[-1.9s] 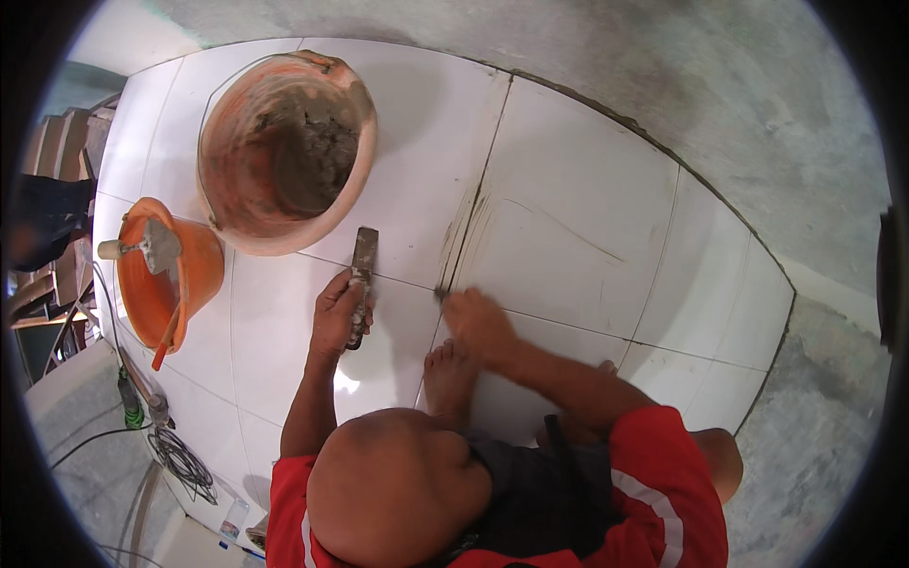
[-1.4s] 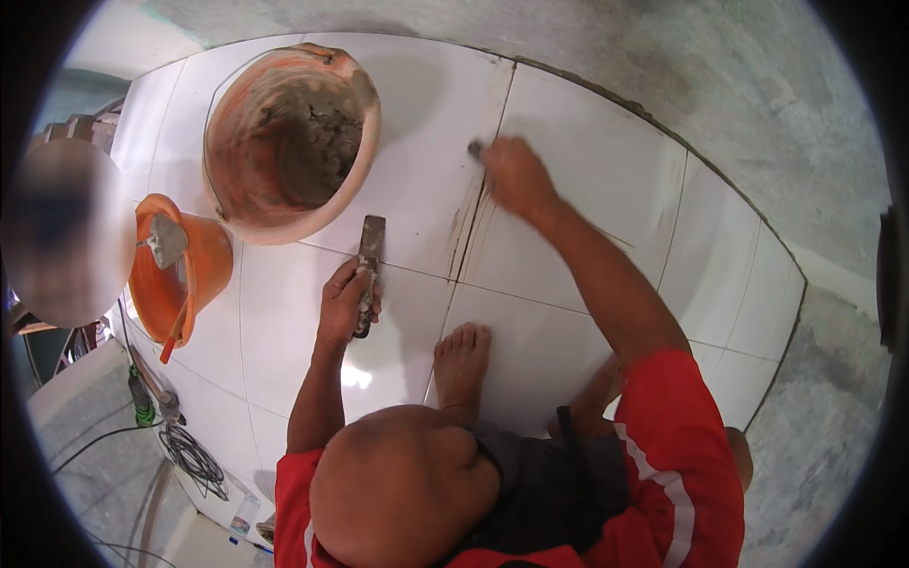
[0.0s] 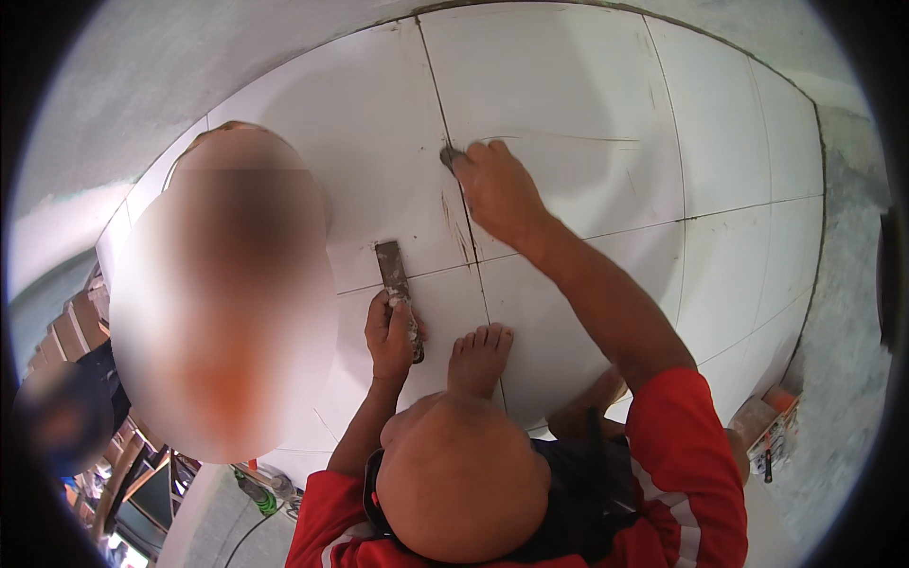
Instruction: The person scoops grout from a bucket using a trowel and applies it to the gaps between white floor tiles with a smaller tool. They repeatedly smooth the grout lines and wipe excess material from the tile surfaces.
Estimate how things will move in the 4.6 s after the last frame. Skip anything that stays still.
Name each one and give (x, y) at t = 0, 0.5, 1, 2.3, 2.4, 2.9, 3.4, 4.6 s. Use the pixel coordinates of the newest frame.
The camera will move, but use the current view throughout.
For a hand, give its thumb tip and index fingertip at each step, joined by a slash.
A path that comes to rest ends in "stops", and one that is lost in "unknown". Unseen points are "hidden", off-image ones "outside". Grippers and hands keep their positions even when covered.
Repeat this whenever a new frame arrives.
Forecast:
flat metal putty knife: (398, 295) (398, 292) (401, 297) (401, 293) (400, 292) (398, 295) (401, 293) (461, 300)
small dark grout spreader: (452, 158) (480, 189) (433, 32) (484, 190) (458, 236) (475, 226) (467, 259) (487, 252)
left hand: (401, 304)/(401, 292) (402, 299)/(401, 286) (403, 306)/(406, 294) (405, 301)/(405, 289) (402, 301)/(404, 290) (403, 301)/(404, 290) (404, 299)/(406, 288) (459, 308)/(466, 292)
right hand: (470, 182)/(469, 178) (497, 202)/(492, 194) (450, 38)/(437, 29) (500, 227)/(491, 211) (471, 262)/(467, 246) (491, 259)/(486, 237) (487, 288)/(477, 259) (501, 271)/(495, 241)

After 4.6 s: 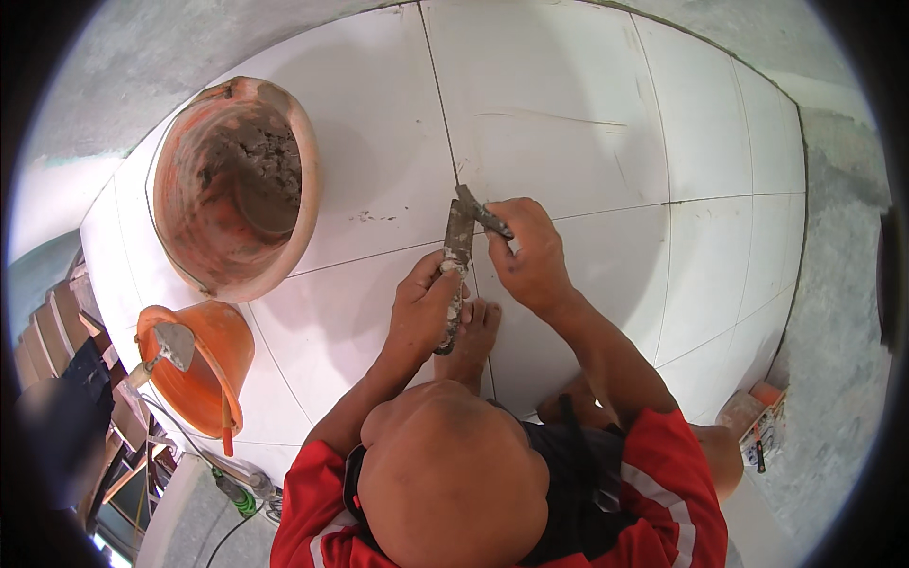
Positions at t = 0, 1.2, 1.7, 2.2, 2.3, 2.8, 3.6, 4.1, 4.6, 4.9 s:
flat metal putty knife: (454, 266) (410, 233) (362, 267) (371, 266) (371, 266) (371, 269) (372, 264) (366, 263) (423, 278) (486, 298)
small dark grout spreader: (483, 214) (498, 242) (475, 234) (483, 200) (463, 227) (439, 17) (455, 235) (457, 249) (538, 218) (612, 201)
left hand: (453, 272)/(459, 258) (413, 243)/(418, 228) (364, 276)/(366, 257) (370, 277)/(372, 259) (371, 275)/(373, 258) (372, 278)/(375, 262) (371, 274)/(375, 256) (366, 275)/(368, 257) (419, 285)/(424, 274) (482, 311)/(486, 301)
right hand: (496, 235)/(491, 203) (522, 252)/(500, 237) (483, 251)/(478, 236) (493, 233)/(484, 216) (487, 253)/(474, 237) (451, 25)/(441, 13) (484, 248)/(474, 243) (479, 279)/(464, 260) (538, 238)/(539, 218) (608, 213)/(616, 202)

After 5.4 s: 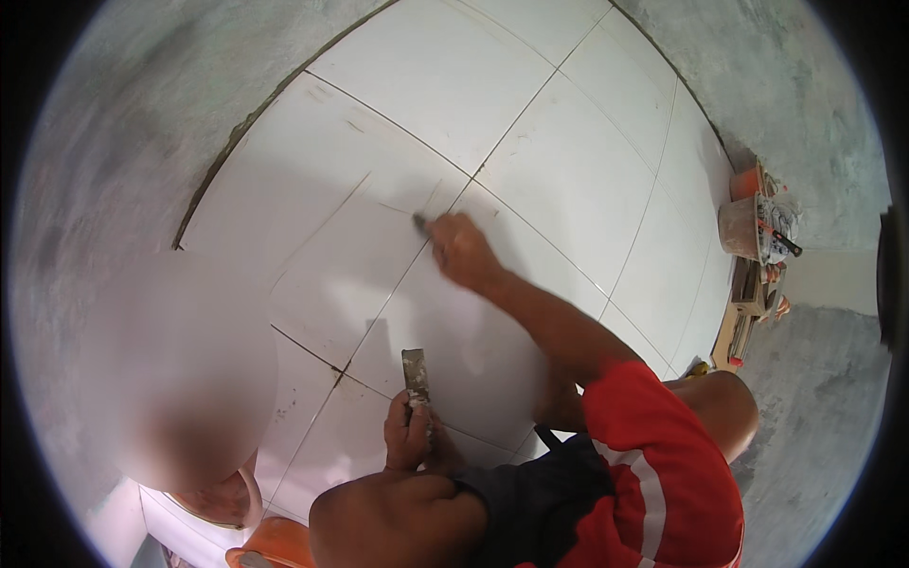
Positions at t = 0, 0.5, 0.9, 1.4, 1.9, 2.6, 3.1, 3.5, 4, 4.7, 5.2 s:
flat metal putty knife: (418, 398) (417, 397) (421, 397) (426, 402) (429, 407) (423, 404) (416, 397) (311, 451) (313, 448) (323, 448) (322, 448)
small dark grout spreader: (423, 226) (418, 225) (411, 125) (324, 71) (373, 117) (457, 202) (373, 256) (381, 176) (295, 151) (229, 175) (179, 257)
left hand: (419, 407)/(419, 394) (421, 406)/(420, 392) (423, 409)/(420, 395) (430, 415)/(427, 405) (433, 418)/(429, 412) (425, 415)/(425, 408) (419, 408)/(418, 396) (317, 457)/(311, 448) (318, 453)/(316, 444) stops
right hand: (441, 240)/(430, 227) (441, 239)/(431, 223) (418, 132)/(412, 119) (335, 69)/(322, 63) (330, 70)/(319, 76) (485, 198)/(465, 196) (399, 262)/(389, 249) (388, 188)/(384, 174) (301, 159)/(299, 149) (233, 180)/(234, 174) (190, 250)/(185, 254)

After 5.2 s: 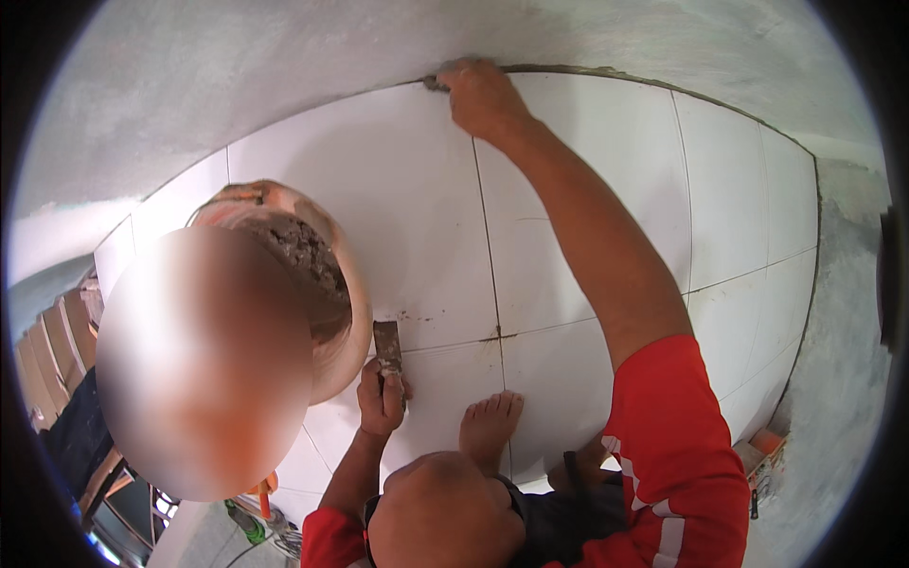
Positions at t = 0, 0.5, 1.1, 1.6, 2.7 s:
flat metal putty knife: (389, 366) (384, 359) (381, 350) (379, 351) (453, 329)
small dark grout spreader: (436, 82) (468, 256) (466, 355) (539, 343) (753, 263)
left hand: (387, 375)/(387, 360) (385, 372)/(385, 355) (381, 363)/(380, 345) (378, 359)/(377, 345) (456, 338)/(451, 320)
right hand: (458, 92)/(443, 86) (499, 268)/(478, 262) (490, 365)/(474, 350) (561, 357)/(542, 349) (752, 269)/(754, 260)

